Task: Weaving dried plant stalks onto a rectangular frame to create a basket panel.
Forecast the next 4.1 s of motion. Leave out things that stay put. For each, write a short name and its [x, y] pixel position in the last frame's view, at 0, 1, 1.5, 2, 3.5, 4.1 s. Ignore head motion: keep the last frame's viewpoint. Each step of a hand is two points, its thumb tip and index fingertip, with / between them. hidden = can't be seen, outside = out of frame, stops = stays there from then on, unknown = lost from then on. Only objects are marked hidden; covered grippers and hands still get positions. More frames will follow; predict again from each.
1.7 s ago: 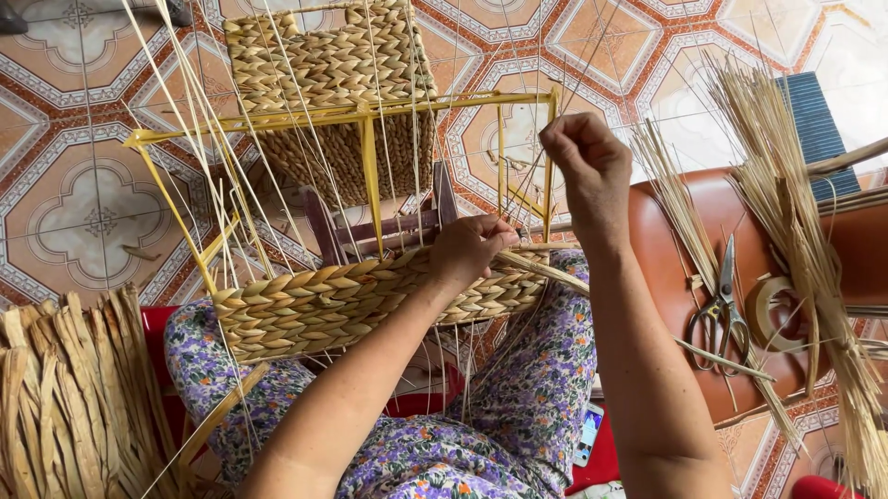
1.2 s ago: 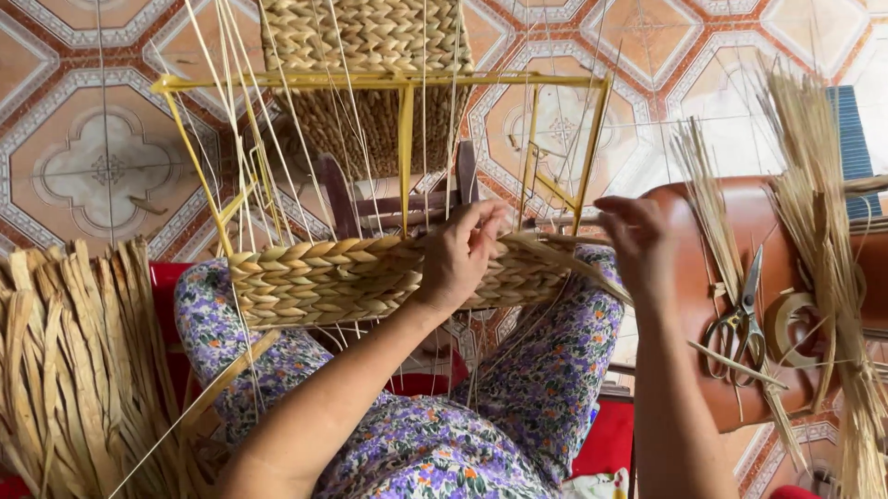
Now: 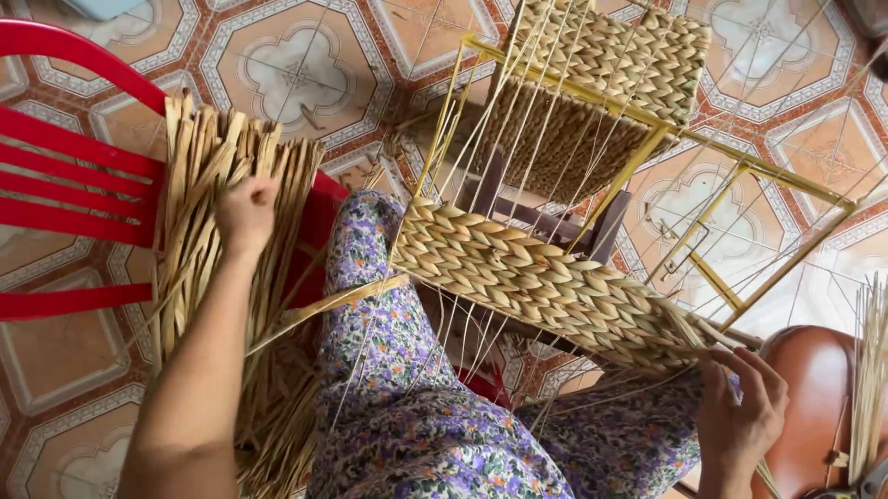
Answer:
yellow rectangular frame with woven panel: [562, 263] [558, 268] [581, 265] [587, 262] stops
single dried plant stalk: [229, 208] [288, 146] [644, 395] hidden [761, 421] [752, 418]
left hand: [275, 192]/[281, 187] [281, 154]/[284, 156] [566, 369]/[570, 367] [668, 324]/[670, 318] [681, 381]/[681, 361] [644, 362]/[624, 352]
right hand: [708, 364]/[716, 358] [735, 375]/[745, 362] [718, 426]/[701, 407] outside [696, 413]/[707, 402] [706, 394]/[713, 375]

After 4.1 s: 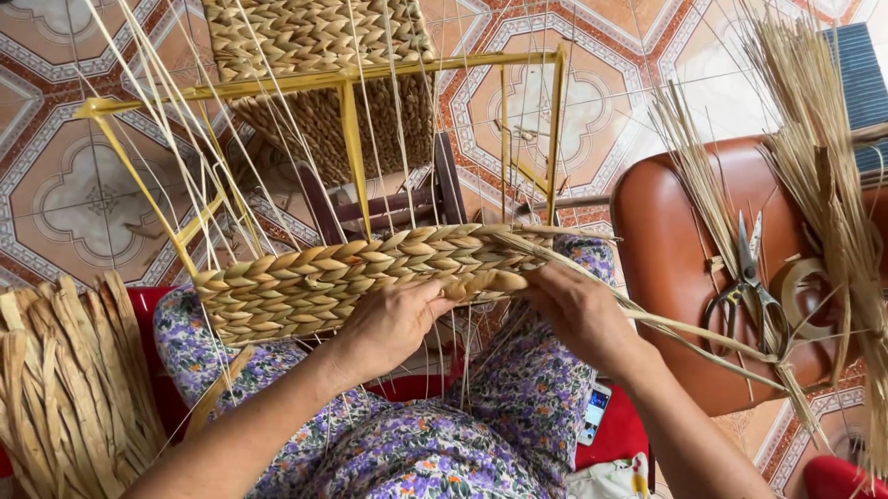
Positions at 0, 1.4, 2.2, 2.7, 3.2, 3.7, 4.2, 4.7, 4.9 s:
single dried plant stalk: [569, 294] [566, 309] [586, 284] [647, 411] [525, 424] [596, 281] [649, 258] [662, 251] [666, 253]
left hand: [454, 305]/[449, 300] [448, 294]/[447, 295] [451, 333]/[459, 277] outside [389, 456]/[373, 451] [280, 244]/[280, 234] [185, 259]/[201, 245] [183, 274]/[202, 260] [190, 271]/[212, 260]
right hand: [529, 295]/[527, 274] [476, 303]/[489, 304] [489, 308]/[483, 304] [557, 495]/[538, 472] [577, 426]/[564, 409] [461, 308]/[465, 298] [539, 235]/[549, 227] stops

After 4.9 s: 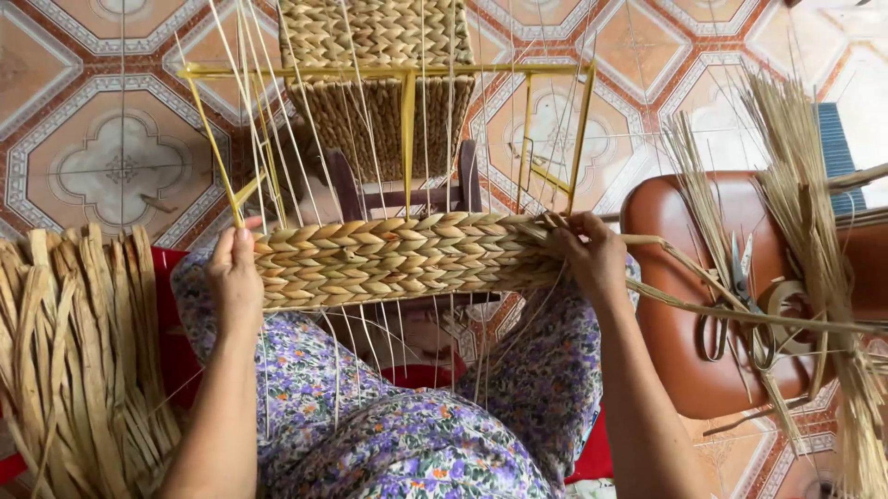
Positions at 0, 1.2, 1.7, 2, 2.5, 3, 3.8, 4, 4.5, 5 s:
yellow rectangular frame with woven panel: [407, 222] [391, 223] [391, 227] [389, 225] [396, 216] stops
single dried plant stalk: [677, 255] [707, 263] [750, 230] [774, 205] [796, 214] [694, 228] [684, 225] [683, 220] [697, 242] [688, 255]
left hand: [241, 227]/[259, 222] [235, 227]/[245, 220] [237, 231]/[245, 223] [234, 231]/[244, 224] [486, 225]/[489, 211] [516, 217]/[513, 213] [515, 207]/[510, 203] [516, 204]/[510, 193] [539, 220]/[542, 209] [527, 203]/[527, 198]
right hand: [557, 229]/[567, 221] [595, 195]/[602, 188] [610, 189]/[611, 188] [628, 175]/[626, 183] [671, 193]/[667, 173] [548, 219]/[548, 206] [536, 222]/[544, 212] [543, 248]/[552, 239] [580, 196]/[582, 191] [545, 206]/[533, 201]

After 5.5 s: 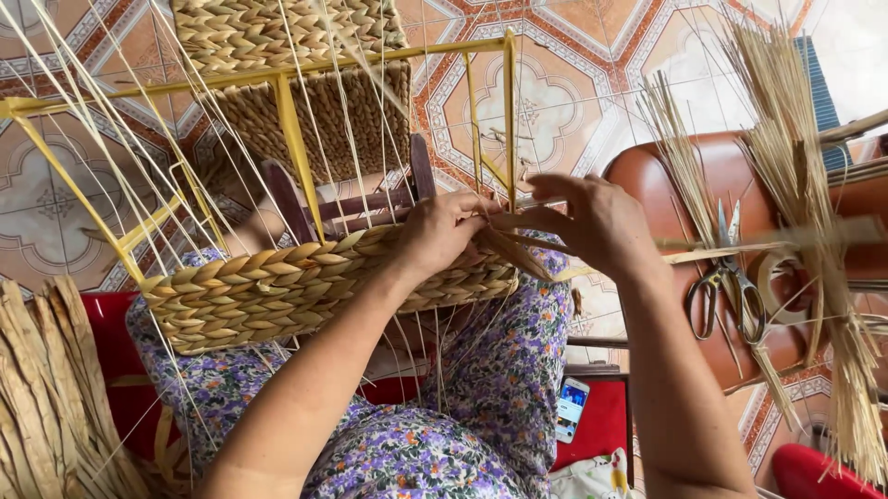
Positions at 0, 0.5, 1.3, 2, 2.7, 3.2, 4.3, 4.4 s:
single dried plant stalk: [666, 258] [665, 249] [638, 235] [626, 284] [644, 276] [631, 278] [536, 277] [543, 284]
left hand: [486, 221]/[498, 210] [468, 213]/[466, 208] [500, 213]/[493, 206] [490, 203]/[479, 204] [492, 207]/[482, 189] [499, 207]/[497, 212] [508, 215]/[499, 215] [509, 216]/[500, 213]
right hand: [536, 199]/[536, 173] [556, 210]/[566, 204] [529, 203]/[526, 189] [522, 220]/[524, 233] [529, 233]/[523, 231] [520, 198]/[514, 188] [558, 214]/[550, 201] [538, 214]/[528, 209]

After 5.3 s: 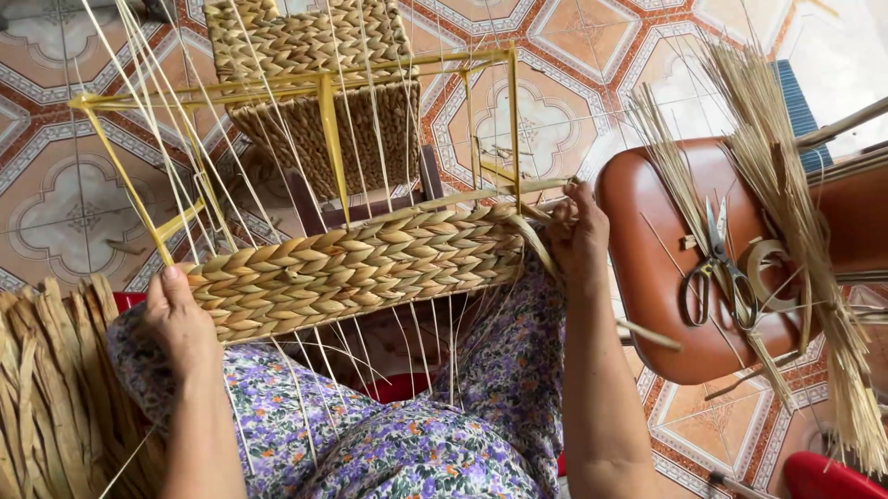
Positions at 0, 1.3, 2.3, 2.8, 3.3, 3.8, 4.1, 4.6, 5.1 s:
single dried plant stalk: [551, 266] [551, 266] [551, 266] [600, 282] [624, 217] [524, 202] [509, 191] [502, 208] [473, 230]
left hand: [168, 267]/[194, 272] [183, 270]/[194, 272] [520, 200]/[533, 171] [541, 205]/[536, 199] [525, 190]/[518, 187] [490, 181]/[491, 179] [499, 174]/[488, 172] [487, 217]/[487, 208] [459, 253]/[454, 256]
right hand: [590, 187]/[579, 193] [665, 190]/[655, 202] [537, 202]/[536, 200] [536, 225]/[533, 224] [524, 201]/[521, 199] [522, 209]/[511, 208] [506, 210]/[495, 207] [526, 186]/[530, 167] [508, 191]/[496, 181]

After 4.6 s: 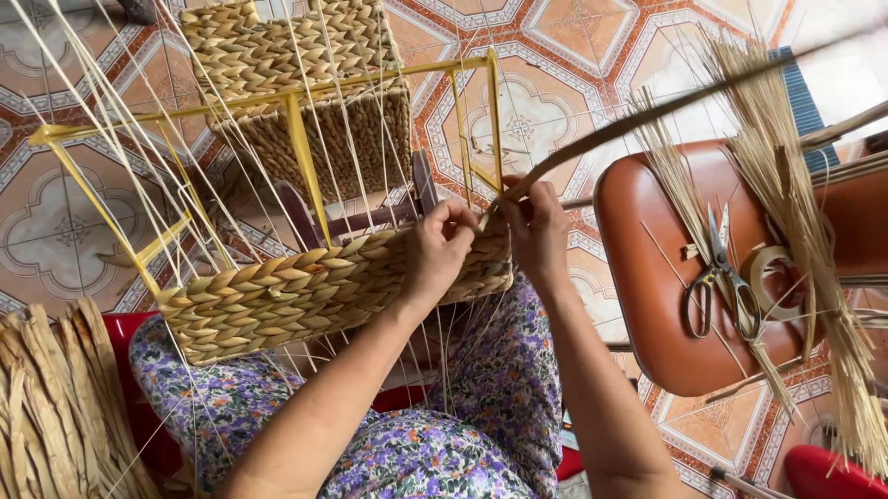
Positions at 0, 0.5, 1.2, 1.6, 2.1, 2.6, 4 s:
single dried plant stalk: [483, 222] [458, 245] [438, 316] [429, 335] [435, 310] [427, 218] [346, 232]
left hand: [472, 229]/[472, 219] [444, 267]/[438, 271] [479, 202]/[478, 208] [480, 210]/[485, 175] [463, 210]/[456, 207] [434, 219]/[434, 214] [415, 233]/[421, 220]
right hand: [509, 197]/[512, 178] [491, 203]/[479, 192] [498, 199]/[501, 196] [484, 207]/[479, 199] [487, 198]/[495, 194] [470, 223]/[465, 199] [479, 197]/[476, 186]

